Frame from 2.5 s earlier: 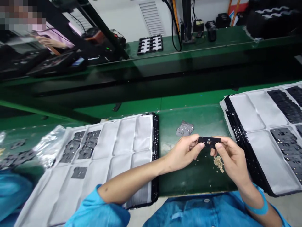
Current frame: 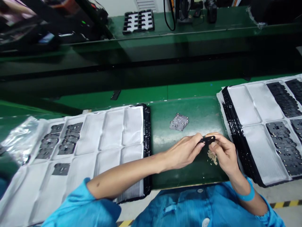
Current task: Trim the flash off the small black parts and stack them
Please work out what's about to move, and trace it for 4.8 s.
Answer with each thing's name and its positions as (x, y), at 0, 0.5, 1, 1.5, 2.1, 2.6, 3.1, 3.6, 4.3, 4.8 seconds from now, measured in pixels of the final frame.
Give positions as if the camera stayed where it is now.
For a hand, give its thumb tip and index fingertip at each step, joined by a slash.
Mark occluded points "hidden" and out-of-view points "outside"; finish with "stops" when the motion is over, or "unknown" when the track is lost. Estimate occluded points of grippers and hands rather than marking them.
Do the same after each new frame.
left hand: (203, 145)/(199, 147) (202, 145)/(200, 148) (203, 146)/(199, 149) (201, 144)/(199, 146) (197, 140)/(194, 147) (195, 136)/(193, 146) (196, 138)/(193, 146) (196, 138)/(196, 145) (198, 138)/(198, 146) (199, 140)/(199, 147)

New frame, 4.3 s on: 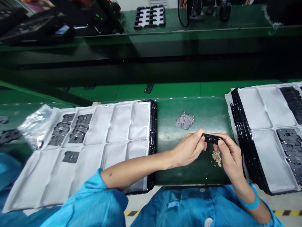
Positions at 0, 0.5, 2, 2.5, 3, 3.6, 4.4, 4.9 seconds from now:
small flat black plastic part: (212, 139) (213, 139) (208, 143) (206, 144) (209, 144) (207, 139) (211, 143) (211, 145)
left hand: (206, 138)/(205, 146) (207, 140)/(206, 147) (204, 137)/(201, 148) (201, 139)/(198, 152) (203, 139)/(200, 154) (202, 134)/(198, 148) (207, 140)/(202, 152) (206, 144)/(202, 153)
right hand: (218, 140)/(211, 138) (218, 140)/(212, 139) (214, 145)/(207, 141) (212, 147)/(206, 136) (216, 142)/(210, 140) (221, 143)/(214, 141) (220, 142)/(216, 140) (217, 141)/(215, 143)

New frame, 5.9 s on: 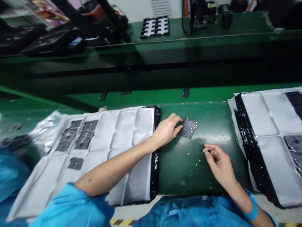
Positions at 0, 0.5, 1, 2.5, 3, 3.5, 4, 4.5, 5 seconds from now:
small flat black plastic part: (186, 93) (191, 92) (212, 120) (215, 150) (215, 151) (215, 152) (214, 153) (214, 153) (212, 150)
left hand: (180, 126)/(182, 123) (193, 95)/(187, 89) (211, 122)/(209, 123) (211, 153)/(204, 157) (210, 153)/(204, 157) (210, 153)/(204, 156) (209, 154)/(204, 157) (209, 154)/(204, 158) (208, 152)/(203, 156)
right hand: (207, 152)/(204, 148) (215, 153)/(206, 151) (222, 141)/(223, 132) (220, 149)/(214, 150) (220, 148)/(213, 151) (219, 149)/(213, 149) (219, 150)/(211, 151) (219, 150)/(211, 153) (217, 149)/(210, 147)

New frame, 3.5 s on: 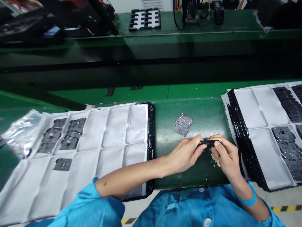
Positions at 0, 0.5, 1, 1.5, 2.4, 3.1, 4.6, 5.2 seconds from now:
small flat black plastic part: (209, 144) (209, 144) (209, 145) (207, 142) (202, 145) (202, 146) (209, 141) (207, 143)
left hand: (205, 146)/(200, 149) (205, 147)/(199, 150) (204, 147)/(200, 151) (203, 145)/(198, 149) (198, 140)/(194, 150) (197, 141)/(193, 150) (195, 147)/(198, 147) (201, 139)/(204, 138)
right hand: (214, 142)/(208, 143) (214, 142)/(206, 144) (213, 143)/(206, 146) (212, 142)/(205, 141) (208, 146)/(201, 144) (208, 147)/(201, 144) (215, 142)/(212, 145) (213, 144)/(211, 147)

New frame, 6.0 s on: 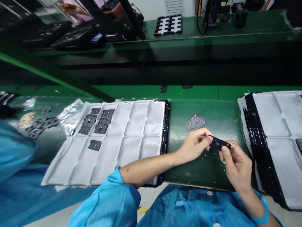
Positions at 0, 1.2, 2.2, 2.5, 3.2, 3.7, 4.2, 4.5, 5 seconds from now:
small flat black plastic part: (219, 144) (219, 149) (208, 148) (192, 133) stops
small flat black plastic part: (163, 89) (163, 89) (163, 89) (163, 89) (183, 91) (196, 93) (230, 149) (226, 147) (224, 144)
left hand: (215, 138)/(212, 141) (217, 145)/(212, 149) (204, 146)/(204, 147) (189, 131)/(190, 129) (184, 90)/(176, 84) (197, 100)/(195, 103) (214, 140)/(229, 140) (220, 138)/(218, 139) (219, 137)/(221, 144)
right hand: (223, 148)/(220, 150) (226, 147)/(219, 146) (214, 144)/(209, 146) (216, 146)/(210, 144) (212, 151)/(209, 141) (212, 152)/(208, 144) (224, 144)/(222, 133) (222, 147)/(219, 136) (222, 148)/(218, 149)

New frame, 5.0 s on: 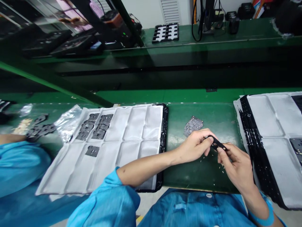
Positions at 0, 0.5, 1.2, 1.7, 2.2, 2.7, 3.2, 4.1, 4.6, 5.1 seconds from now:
small flat black plastic part: (217, 144) (215, 145) (216, 145) (217, 145) (217, 146) (222, 146) (227, 145) (223, 143) stops
left hand: (216, 139)/(218, 145) (212, 139)/(216, 147) (212, 139)/(216, 147) (214, 137)/(215, 146) (210, 141)/(215, 147) (216, 153)/(213, 153) (219, 148)/(214, 156) (217, 147)/(211, 156) stops
right hand: (219, 149)/(215, 151) (218, 150)/(214, 151) (218, 151)/(214, 151) (218, 151)/(213, 151) (217, 151)/(213, 152) (225, 149)/(223, 153) (230, 146)/(222, 146) (226, 146)/(219, 148) stops

